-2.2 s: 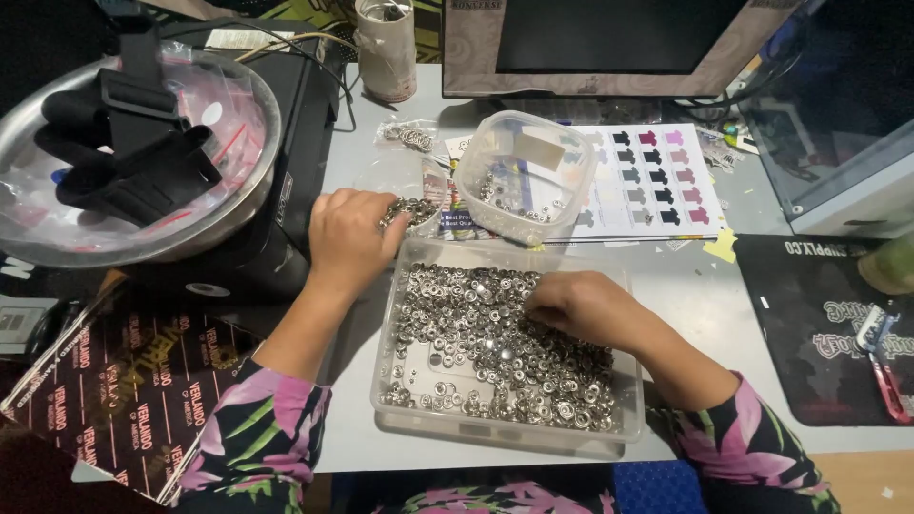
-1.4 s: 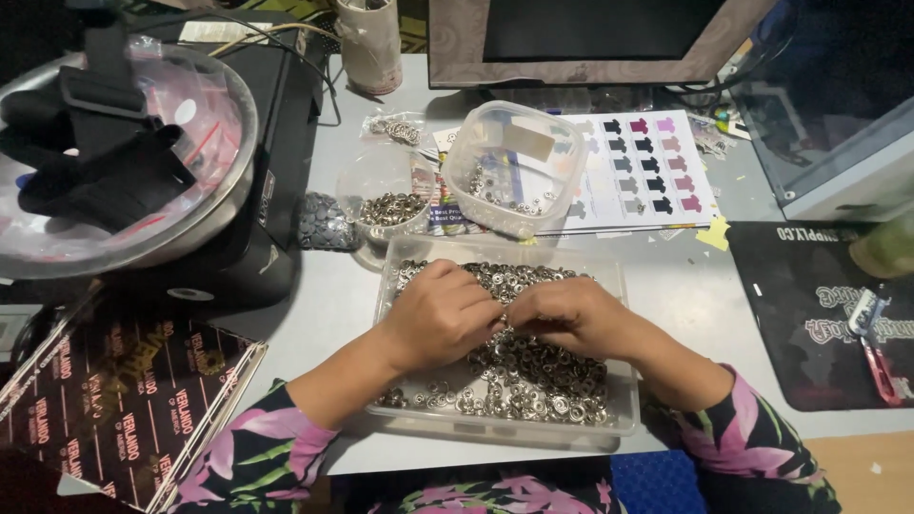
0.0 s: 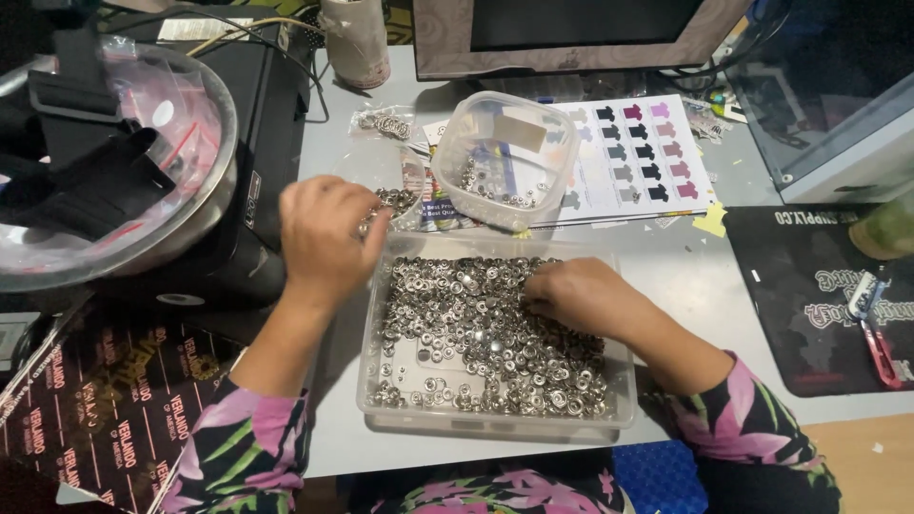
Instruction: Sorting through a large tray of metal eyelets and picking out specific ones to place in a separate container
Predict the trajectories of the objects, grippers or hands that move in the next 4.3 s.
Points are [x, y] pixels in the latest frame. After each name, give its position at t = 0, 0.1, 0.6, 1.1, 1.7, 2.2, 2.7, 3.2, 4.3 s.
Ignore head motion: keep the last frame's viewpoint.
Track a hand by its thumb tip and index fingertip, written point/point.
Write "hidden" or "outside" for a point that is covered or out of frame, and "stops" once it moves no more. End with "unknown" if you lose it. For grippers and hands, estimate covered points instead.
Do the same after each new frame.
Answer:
small metal eyelet: hidden hidden hidden hidden hidden [498, 315] [369, 202] hidden hidden
left hand: [390, 209]/[378, 206] [424, 238]/[419, 241] [453, 336]/[468, 318] [449, 329]/[449, 330] [470, 306]/[501, 282] [496, 323]/[493, 317] [361, 205]/[362, 202] [366, 208]/[370, 207] [467, 293]/[451, 303]
right hand: [538, 310]/[531, 308] [530, 311]/[529, 306] [531, 326]/[524, 323] [533, 306]/[518, 300] [520, 316]/[512, 315] [501, 321]/[507, 320] [540, 309]/[520, 300] [546, 358]/[537, 363] [532, 310]/[515, 308]

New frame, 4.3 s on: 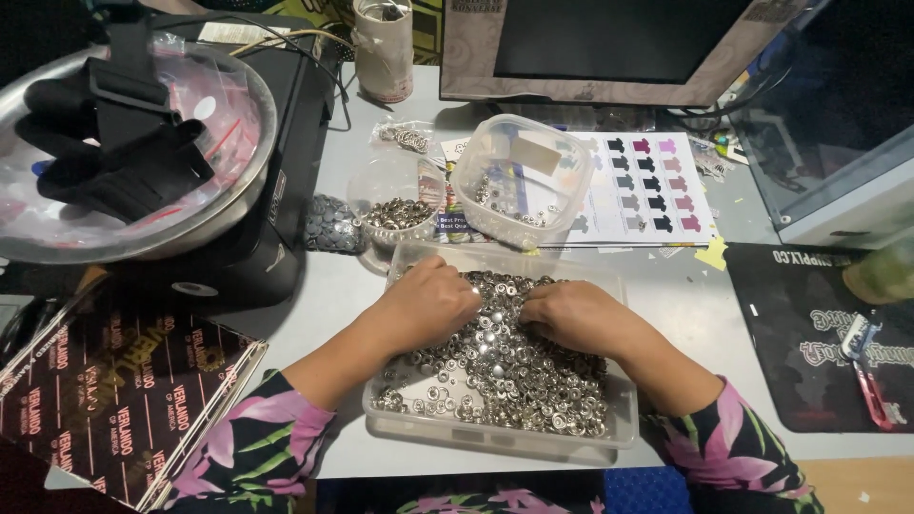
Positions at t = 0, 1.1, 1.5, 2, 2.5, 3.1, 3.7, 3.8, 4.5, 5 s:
left hand: [479, 305]/[462, 314] [416, 210]/[411, 209] [404, 208]/[397, 207] [405, 214]/[401, 212] [443, 268]/[445, 280] [429, 313]/[426, 318] [407, 218]/[418, 211] [392, 201]/[397, 197] [385, 204]/[392, 196] [444, 246]/[451, 248]
right hand: [540, 327]/[524, 324] [533, 325]/[523, 318] [538, 315]/[530, 313] [536, 319]/[537, 312] [538, 324]/[522, 305] [538, 339]/[520, 337] [542, 319]/[527, 312] [539, 302]/[526, 290] [536, 317]/[517, 312] [487, 343]/[477, 347]

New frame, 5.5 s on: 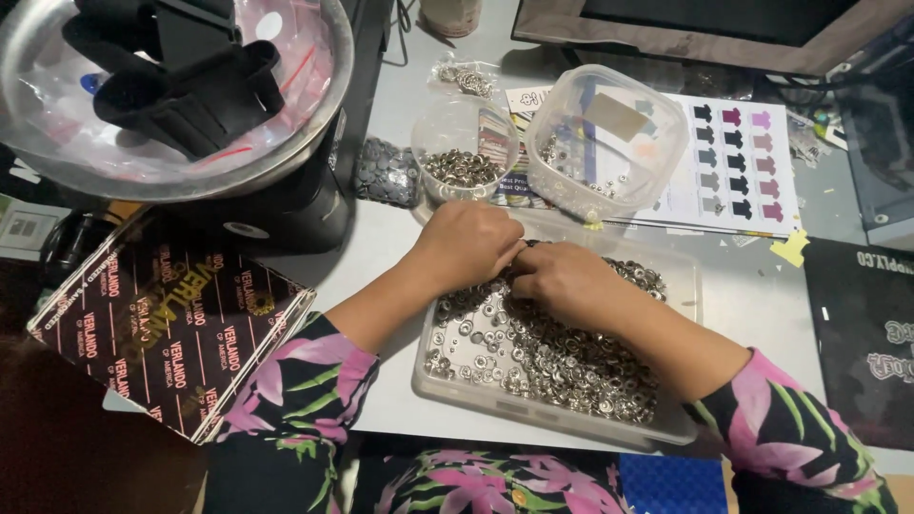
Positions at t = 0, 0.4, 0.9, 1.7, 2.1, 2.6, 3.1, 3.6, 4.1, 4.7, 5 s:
left hand: [519, 237]/[502, 244] [517, 237]/[501, 245] [517, 234]/[503, 243] [490, 272]/[477, 275] [460, 271]/[470, 289] [498, 300]/[520, 304] [480, 233]/[499, 240] [480, 240]/[487, 253] [480, 261]/[503, 268] [495, 319]/[500, 327] [480, 298]/[473, 300]
right hand: [525, 290]/[524, 294] [509, 341]/[509, 338] [521, 326]/[513, 312] [631, 181]/[632, 172] [593, 246]/[587, 229] [607, 284]/[592, 260] [563, 297]/[546, 279] [582, 334]/[548, 326] [612, 356]/[620, 350] [603, 322]/[588, 320] [616, 300]/[613, 309]

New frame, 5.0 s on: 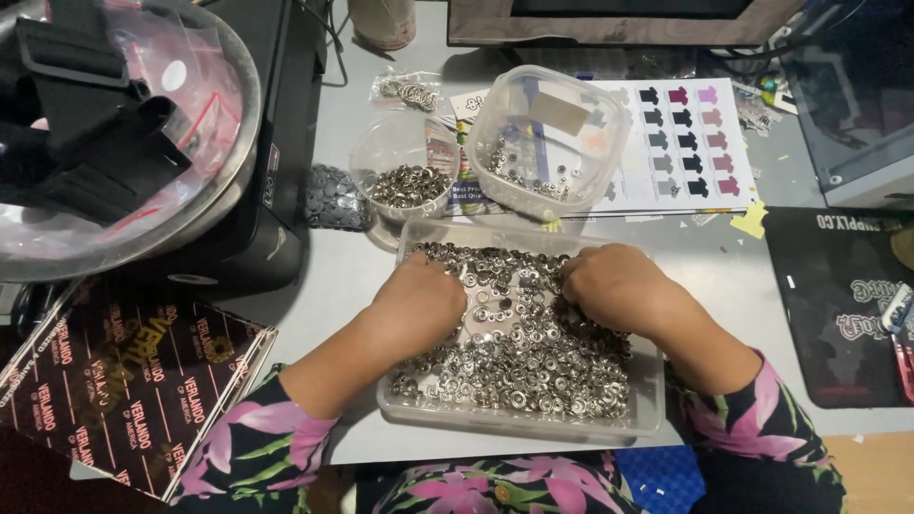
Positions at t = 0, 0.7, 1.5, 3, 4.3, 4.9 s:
left hand: [445, 311]/[439, 314] [472, 372]/[475, 375] [484, 361]/[490, 374] [472, 366]/[479, 372] [516, 296]/[524, 303] [404, 174]/[404, 173]
right hand: [582, 295]/[580, 303] [552, 365]/[544, 382] [542, 346]/[525, 366] [573, 398]/[547, 393] [556, 303]/[544, 306] [544, 347]/[533, 346]

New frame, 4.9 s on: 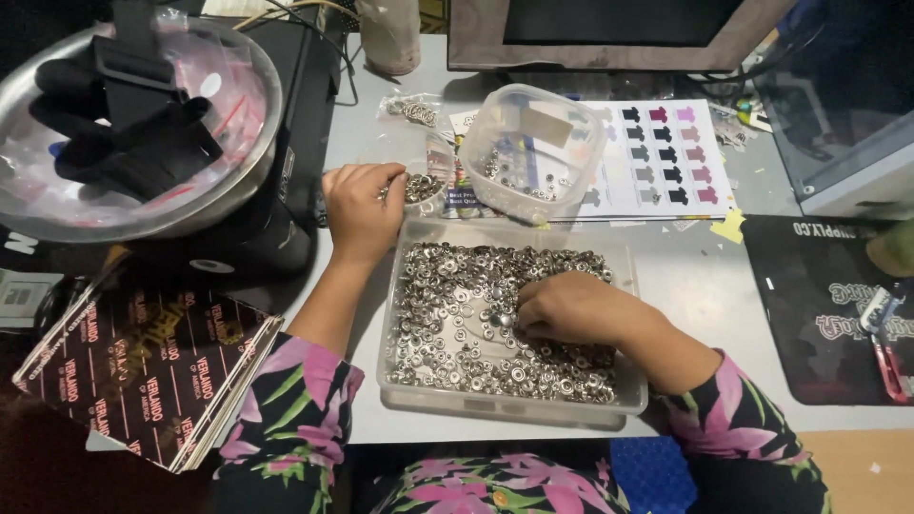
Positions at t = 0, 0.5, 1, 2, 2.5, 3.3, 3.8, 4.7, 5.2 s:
small metal eyelet: hidden hidden hidden hidden [525, 296] [397, 177] hidden hidden hidden
left hand: [405, 175]/[405, 174] [499, 249]/[491, 236] [518, 275]/[504, 272] [487, 241]/[482, 241] [530, 302]/[526, 291] [390, 181]/[390, 186] [404, 184]/[402, 184] [483, 345]/[496, 332] [480, 344]/[490, 338]
right hand: [533, 335]/[522, 335] [521, 289]/[516, 285] [536, 280]/[530, 275] [552, 308]/[544, 302] [528, 298]/[533, 300] [558, 281]/[528, 266] [550, 311]/[542, 313] [562, 320]/[547, 320] [564, 339]/[559, 333]

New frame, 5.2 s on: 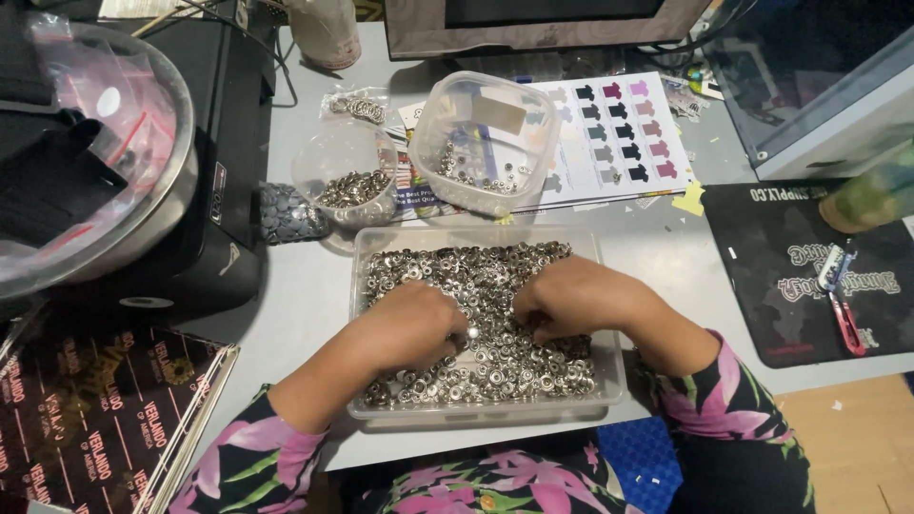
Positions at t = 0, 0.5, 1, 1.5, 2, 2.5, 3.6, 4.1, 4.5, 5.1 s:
small metal eyelet: hidden hidden hidden hidden hidden hidden hidden [488, 308] [437, 249] [347, 184]
left hand: [450, 351]/[459, 343] [434, 327]/[442, 312] [436, 335]/[445, 332] [453, 338]/[468, 331] [434, 331]/[457, 328] [437, 319]/[449, 319] [451, 291]/[452, 292] [494, 313]/[477, 303] [441, 243]/[428, 245] [345, 190]/[344, 189]
right hand: [535, 337]/[529, 330] [532, 291]/[522, 289] [544, 348]/[504, 334] [509, 298]/[504, 299] [518, 349]/[495, 345] [530, 292]/[522, 292] [514, 288]/[500, 281] [487, 314]/[497, 314] [497, 275]/[485, 270] [505, 285]/[485, 288]

